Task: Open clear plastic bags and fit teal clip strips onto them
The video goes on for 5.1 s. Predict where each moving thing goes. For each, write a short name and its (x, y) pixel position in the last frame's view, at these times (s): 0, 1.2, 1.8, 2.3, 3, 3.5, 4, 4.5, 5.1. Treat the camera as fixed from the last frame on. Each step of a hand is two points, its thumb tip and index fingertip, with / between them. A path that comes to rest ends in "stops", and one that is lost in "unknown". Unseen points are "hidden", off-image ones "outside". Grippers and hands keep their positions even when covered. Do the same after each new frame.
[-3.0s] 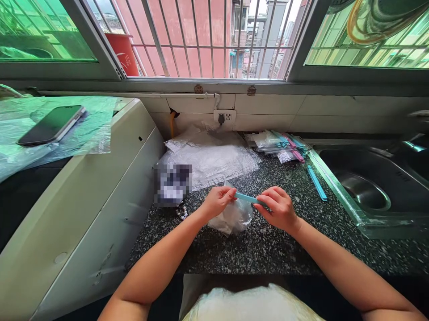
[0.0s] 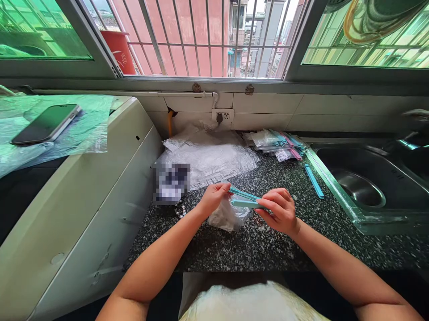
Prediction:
teal clip strip: (247, 199) (254, 195) (259, 191) (265, 189) (271, 189) (272, 186) (275, 184) (278, 191) (275, 195)
clear plastic bag: (229, 214) (226, 208) (223, 203) (221, 200) (219, 197) (219, 197) (220, 199) stops
left hand: (234, 183)/(232, 194) (229, 178)/(228, 191) (223, 175)/(224, 186) (221, 172)/(220, 183) (218, 169)/(218, 181) (215, 167)/(216, 180) (216, 167)/(216, 182) (220, 171)/(220, 184) (221, 173)/(222, 185)
right hand: (258, 207)/(257, 203) (264, 206)/(264, 202) (271, 201)/(271, 198) (275, 200)/(276, 196) (287, 197)/(287, 192) (295, 191)/(292, 188) (295, 190)/(290, 183) (268, 196)/(271, 188) (264, 194)/(265, 191)

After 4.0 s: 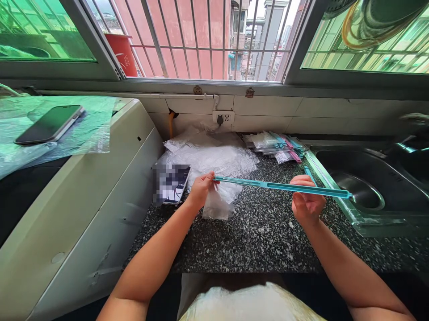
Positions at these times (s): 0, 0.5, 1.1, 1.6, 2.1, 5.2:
teal clip strip: (275, 185) (278, 192) (275, 197) (282, 184) (273, 193) (270, 200)
clear plastic bag: (220, 200) (222, 201) (222, 201) (228, 193) (237, 200) (234, 205)
left hand: (217, 169)/(217, 183) (220, 172)/(220, 185) (222, 174)/(222, 186) (224, 184)/(226, 187) (229, 193)/(234, 195) unknown
right hand: (295, 191)/(289, 184) (267, 197)/(270, 189) (264, 195)/(265, 193) (271, 183)/(272, 181) (261, 190)/(261, 189) (259, 197)/(260, 196)

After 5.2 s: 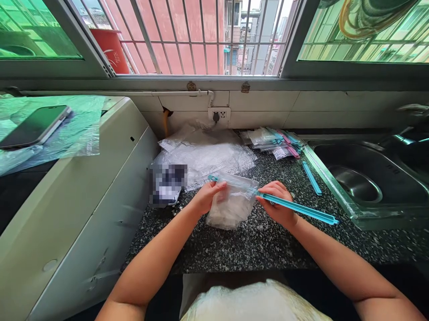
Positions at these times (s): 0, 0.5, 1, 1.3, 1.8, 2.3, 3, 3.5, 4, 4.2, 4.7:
teal clip strip: (268, 197) (267, 196) (266, 191) (266, 191) (263, 193) (254, 192) (245, 191) (242, 190) stops

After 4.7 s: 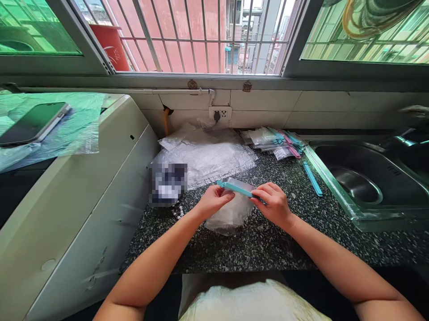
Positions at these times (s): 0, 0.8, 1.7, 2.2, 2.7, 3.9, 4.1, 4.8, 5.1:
teal clip strip: (240, 190) (240, 190) (241, 200) (241, 199) (241, 199) (252, 187) (253, 187) (256, 181) (256, 181)
clear plastic bag: (231, 210) (230, 211) (229, 217) (228, 213) (229, 213) (240, 206) (240, 207) (244, 201) (245, 202)
left hand: (238, 195)/(225, 199) (236, 189)/(230, 194) (238, 196)/(229, 201) (236, 192)/(226, 198) (235, 190)/(224, 197) (237, 192)/(232, 201) (237, 192)/(234, 201) (239, 196)/(234, 203) (239, 196)/(234, 204)
right hand: (252, 196)/(251, 195) (251, 197)/(251, 194) (247, 204)/(247, 198) (246, 205)/(249, 209) (246, 205)/(252, 211) (260, 193)/(262, 197) (260, 193)/(261, 197) (265, 189)/(266, 193) (265, 188)/(266, 192)

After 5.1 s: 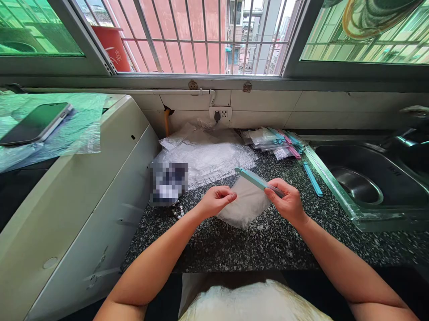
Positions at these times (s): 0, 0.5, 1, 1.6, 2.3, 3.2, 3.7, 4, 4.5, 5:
teal clip strip: (256, 181) (264, 173) (265, 174) (271, 169) (272, 167) (268, 172) (268, 172) (259, 181) (259, 181) (253, 186)
clear plastic bag: (245, 202) (252, 192) (252, 193) (257, 187) (257, 186) (254, 190) (253, 189) (247, 198) (247, 198) (242, 203)
right hand: (265, 188)/(266, 192) (272, 182)/(273, 187) (273, 182)/(274, 187) (279, 178)/(279, 184) (281, 177)/(281, 182) (277, 182)/(277, 186) (277, 181)/(277, 185) (270, 188)/(270, 191) (269, 188)/(268, 192) (261, 191)/(262, 194)

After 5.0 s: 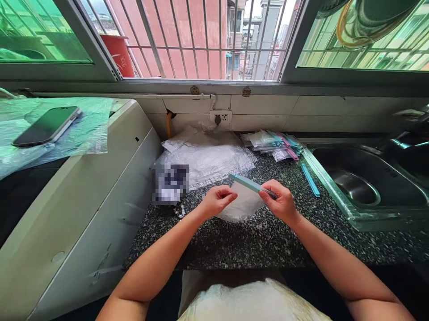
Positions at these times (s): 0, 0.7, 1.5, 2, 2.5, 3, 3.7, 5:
teal clip strip: (251, 185) (255, 178) (283, 126) (281, 130) (275, 135) (277, 134) stops
clear plastic bag: (241, 202) (246, 193) (266, 138) (265, 138) (261, 141) (263, 140) stops
left hand: (239, 195)/(235, 200) (246, 196)/(240, 195) (268, 147)/(262, 152) (259, 138)/(255, 138) (254, 142)/(251, 142) (214, 151)/(210, 148) unknown
right hand: (260, 191)/(260, 194) (265, 186)/(264, 188) (289, 134)/(285, 139) (283, 133)/(282, 135) (279, 136)/(280, 137) (276, 135)/(275, 133) (230, 170)/(231, 172) (277, 179)/(273, 172)

